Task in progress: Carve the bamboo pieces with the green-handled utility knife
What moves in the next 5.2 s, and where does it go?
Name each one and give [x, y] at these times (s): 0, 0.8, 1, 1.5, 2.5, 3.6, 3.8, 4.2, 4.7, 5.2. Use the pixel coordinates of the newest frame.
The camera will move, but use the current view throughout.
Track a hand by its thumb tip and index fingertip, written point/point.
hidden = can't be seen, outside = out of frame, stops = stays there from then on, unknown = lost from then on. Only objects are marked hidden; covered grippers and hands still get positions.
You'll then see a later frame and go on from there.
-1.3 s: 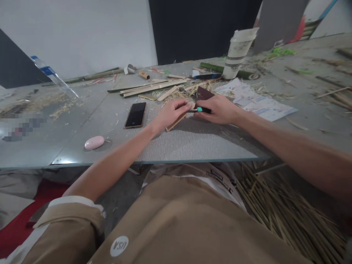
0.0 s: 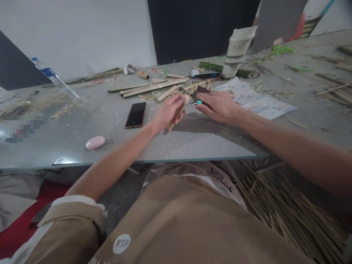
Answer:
green-handled utility knife: [199, 103] [195, 98] [195, 98] [195, 97] [203, 93] [196, 103] [196, 102] [196, 99] [195, 99] [229, 73]
short flat bamboo piece: [178, 114] [174, 111] [174, 111] [175, 111] [178, 112] [175, 115] [175, 114] [176, 112] [176, 112] [187, 118]
left hand: [188, 95]/[183, 106] [185, 91]/[185, 101] [184, 91]/[185, 102] [183, 90]/[184, 101] [187, 94]/[188, 105] [187, 97]/[188, 104] [187, 96]/[188, 104] [186, 92]/[186, 102] [185, 91]/[186, 101] [198, 102]/[196, 116]
right hand: [195, 106]/[201, 107] [190, 104]/[194, 96] [190, 104]/[195, 96] [189, 103]/[194, 96] [198, 96]/[204, 97] [193, 110]/[196, 105] [192, 109]/[196, 104] [190, 106]/[196, 100] [189, 105]/[196, 99] [221, 74]/[224, 85]

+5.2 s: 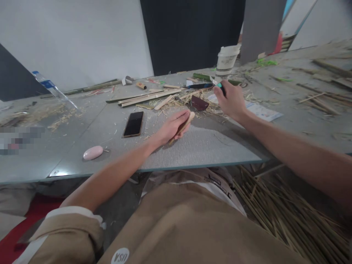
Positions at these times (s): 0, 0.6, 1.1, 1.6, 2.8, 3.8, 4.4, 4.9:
green-handled utility knife: [219, 85] [194, 110] [191, 115] [193, 105] [193, 112] [193, 114] stops
short flat bamboo piece: [183, 127] [175, 126] [174, 127] [175, 124] [177, 127] [177, 131] stops
left hand: [193, 112]/[191, 125] [183, 108]/[186, 111] [183, 109]/[186, 112] [186, 109]/[189, 113] [186, 112]/[188, 114] [191, 117]/[191, 121] stops
right hand: [212, 86]/[216, 95] [188, 119]/[193, 112] [186, 122]/[189, 113] [188, 111]/[194, 106] [187, 120]/[192, 115] [188, 120]/[192, 117] stops

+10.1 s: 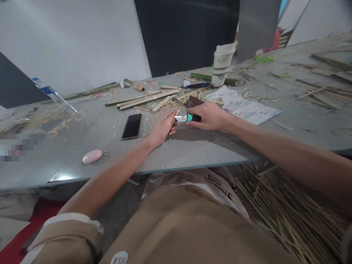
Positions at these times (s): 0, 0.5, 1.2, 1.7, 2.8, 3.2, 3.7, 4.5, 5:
short flat bamboo piece: [172, 123] [175, 126] [174, 127] [174, 128] [175, 126] [176, 119] [176, 118] [175, 116] [172, 117]
left hand: [180, 110]/[182, 116] [185, 114]/[185, 121] [184, 112]/[185, 119] [184, 113]/[185, 119] [185, 108]/[184, 120] [190, 117]/[185, 122] [189, 117]/[186, 121] [187, 114]/[188, 117] [186, 119]/[186, 117]

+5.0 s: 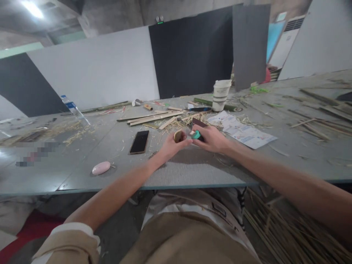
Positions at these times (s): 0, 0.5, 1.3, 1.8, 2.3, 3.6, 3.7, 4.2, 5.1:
green-handled utility knife: [196, 135] [195, 141] [196, 140] [195, 140] [195, 140] [196, 142] [195, 140] [188, 134] [189, 137]
short flat bamboo piece: [177, 136] [183, 141] [182, 141] [183, 141] [183, 141] [182, 141] [181, 139] [173, 132] [178, 136]
left hand: [190, 139]/[190, 137] [196, 146]/[194, 144] [195, 145]/[192, 143] [196, 146]/[192, 143] [195, 146]/[192, 143] [195, 143]/[193, 141] [194, 141]/[192, 139] [184, 131]/[185, 131] [189, 137]/[189, 136]
right hand: [188, 140]/[193, 135] [188, 148]/[191, 141] [189, 147]/[191, 140] [188, 147]/[191, 140] [188, 147]/[191, 140] [188, 148]/[190, 142] [188, 147]/[190, 141] [187, 141]/[189, 133] [188, 145]/[188, 138]

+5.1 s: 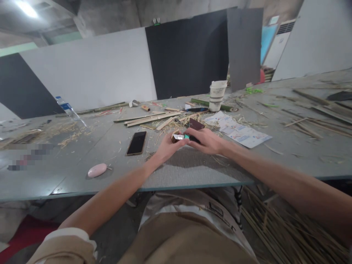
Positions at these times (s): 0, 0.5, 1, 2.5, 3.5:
green-handled utility knife: [186, 137] [187, 137] [188, 137] [193, 142] [194, 145]
short flat bamboo piece: [175, 137] [176, 138] [177, 137] [182, 142] [185, 144]
left hand: [186, 138]/[186, 136] [188, 139]/[187, 138] [189, 141]/[188, 140] [193, 145]/[188, 148] [195, 149]/[190, 150]
right hand: [185, 145]/[185, 139] [186, 145]/[184, 137] [186, 146]/[184, 138] [186, 149]/[191, 145] [186, 152]/[191, 146]

